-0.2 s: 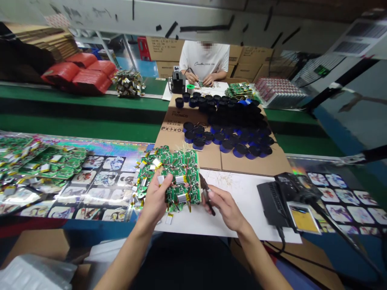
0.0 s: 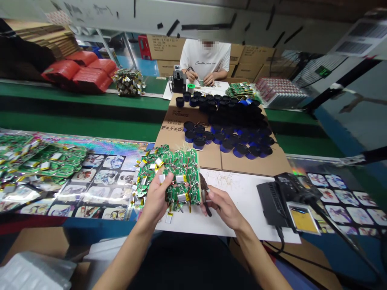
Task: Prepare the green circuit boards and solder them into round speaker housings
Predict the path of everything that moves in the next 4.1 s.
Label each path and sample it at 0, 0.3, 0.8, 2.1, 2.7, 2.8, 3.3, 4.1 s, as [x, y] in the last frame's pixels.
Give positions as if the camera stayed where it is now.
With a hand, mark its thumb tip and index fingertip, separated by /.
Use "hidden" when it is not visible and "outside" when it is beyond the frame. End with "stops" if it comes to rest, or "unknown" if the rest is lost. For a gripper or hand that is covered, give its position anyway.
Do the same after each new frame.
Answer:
dark-handled cutting pliers: [205, 195] [205, 196] [205, 180] [207, 157] [195, 166] [194, 169] [191, 196] [193, 204]
green circuit board panel with batteries: [181, 177] [176, 170] [158, 170] [149, 164] [162, 177] [162, 178] [159, 210] [157, 206]
left hand: [176, 171]/[173, 162] [171, 167]/[166, 157] [151, 171]/[151, 156] [158, 162]/[156, 155] [171, 169]/[168, 164] [171, 169]/[167, 165] [164, 195]/[167, 185] [167, 186]/[167, 178]
right hand: [208, 192]/[201, 203] [207, 198]/[206, 210] [204, 177]/[197, 179] [207, 161]/[201, 152] [198, 174]/[189, 161] [198, 176]/[188, 164] [196, 201]/[183, 203] [197, 206]/[189, 216]

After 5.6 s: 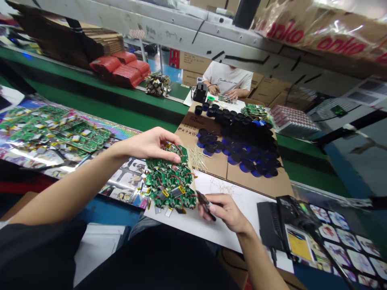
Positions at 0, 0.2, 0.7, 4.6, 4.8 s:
dark-handled cutting pliers: [205, 205] [206, 205] [200, 189] hidden hidden
green circuit board panel with batteries: [171, 179] [173, 177] [168, 170] hidden hidden
bunch of thin beige scrap strips: [197, 160] [197, 160] [197, 160] [207, 164] [209, 163]
left hand: [183, 162]/[180, 157] [182, 159]/[179, 153] [178, 166]/[178, 162] [202, 158]/[205, 161] [202, 157]/[203, 161]
right hand: [208, 207]/[199, 213] [211, 209]/[198, 213] [200, 191]/[194, 189] outside/[264, 288] [254, 262]/[230, 241]

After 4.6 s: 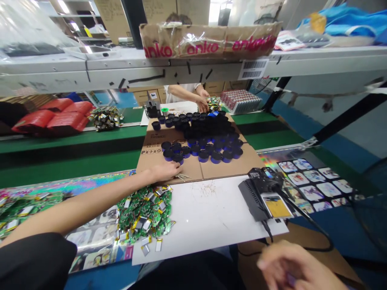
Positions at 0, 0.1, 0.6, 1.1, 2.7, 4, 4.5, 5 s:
bunch of thin beige scrap strips: [180, 176] [182, 173] [184, 174] hidden hidden outside outside hidden
right hand: outside/[258, 273] [234, 256]/[215, 245] [183, 235]/[179, 231] [186, 233]/[180, 229] [196, 211]/[192, 211] [220, 285]/[217, 288] outside unknown

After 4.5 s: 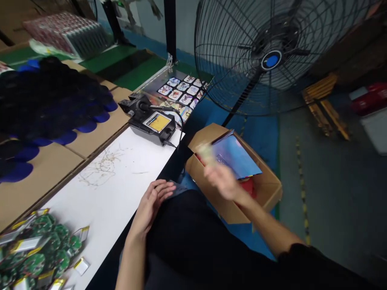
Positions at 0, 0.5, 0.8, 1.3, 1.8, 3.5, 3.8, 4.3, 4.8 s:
pile of green circuit board panels: [39, 254] [39, 254] [39, 254] [39, 254] [15, 279] outside outside stops
left hand: [156, 186]/[165, 181] [155, 217]/[165, 214] outside/[108, 281] outside outside unknown

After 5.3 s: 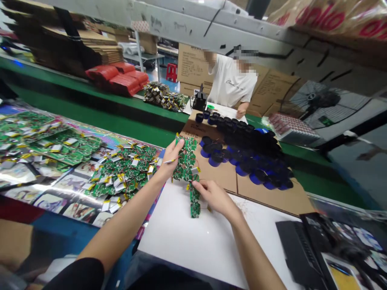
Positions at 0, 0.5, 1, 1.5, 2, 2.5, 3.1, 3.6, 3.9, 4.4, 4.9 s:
green circuit board panel with batteries: [187, 163] [189, 159] [206, 185] [194, 187] [184, 198] [187, 200] [182, 197] [177, 199] [177, 199] [177, 194] [179, 197]
narrow green circuit board strip: [195, 198] [191, 185] [210, 188] [205, 209] [206, 212] [208, 212] [207, 206] [211, 220] [221, 214] hidden hidden
left hand: [186, 137]/[187, 142] [183, 143]/[180, 149] [211, 160]/[206, 177] [206, 171]/[190, 180] [196, 183]/[185, 190] [196, 186]/[183, 190] [196, 185]/[189, 183] [216, 213]/[205, 219] [216, 199]/[200, 209] [170, 198]/[166, 192] [166, 191]/[160, 190]
right hand: [194, 181]/[201, 194] [200, 169]/[198, 161] [217, 169]/[209, 182] [206, 189]/[212, 204] [214, 203]/[214, 212] [223, 206]/[217, 214] [224, 205]/[217, 221] [223, 208]/[219, 220] [224, 199]/[217, 217] [208, 215]/[203, 212] [191, 199]/[187, 187]

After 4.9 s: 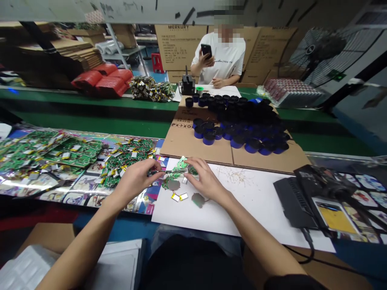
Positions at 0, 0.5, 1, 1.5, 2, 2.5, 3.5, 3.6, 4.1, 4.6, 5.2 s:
green circuit board panel with batteries: [174, 173] [178, 170] [181, 169] [181, 169] [183, 167] [189, 171] [178, 175] [178, 175] [177, 174] [179, 174] hidden
green circuit board panel with batteries: hidden hidden hidden hidden hidden hidden [130, 151] [132, 151] [132, 151] [131, 147] [181, 171]
left hand: [164, 171]/[158, 172] [181, 158]/[174, 168] [180, 157]/[179, 161] [179, 170]/[173, 167] [179, 168]/[179, 160] [190, 162]/[186, 162] [131, 146]/[116, 151] [132, 147]/[118, 152] [131, 149]/[122, 145] [119, 136]/[119, 131] [168, 153]/[173, 151]
right hand: [187, 174]/[182, 165] [184, 157]/[186, 167] [190, 166]/[191, 171] [194, 167]/[189, 168] [189, 171]/[189, 157] [197, 168]/[192, 165] [192, 171]/[188, 169] [191, 172]/[188, 172] [190, 174]/[187, 177] [190, 174]/[187, 177] [193, 162]/[191, 158]

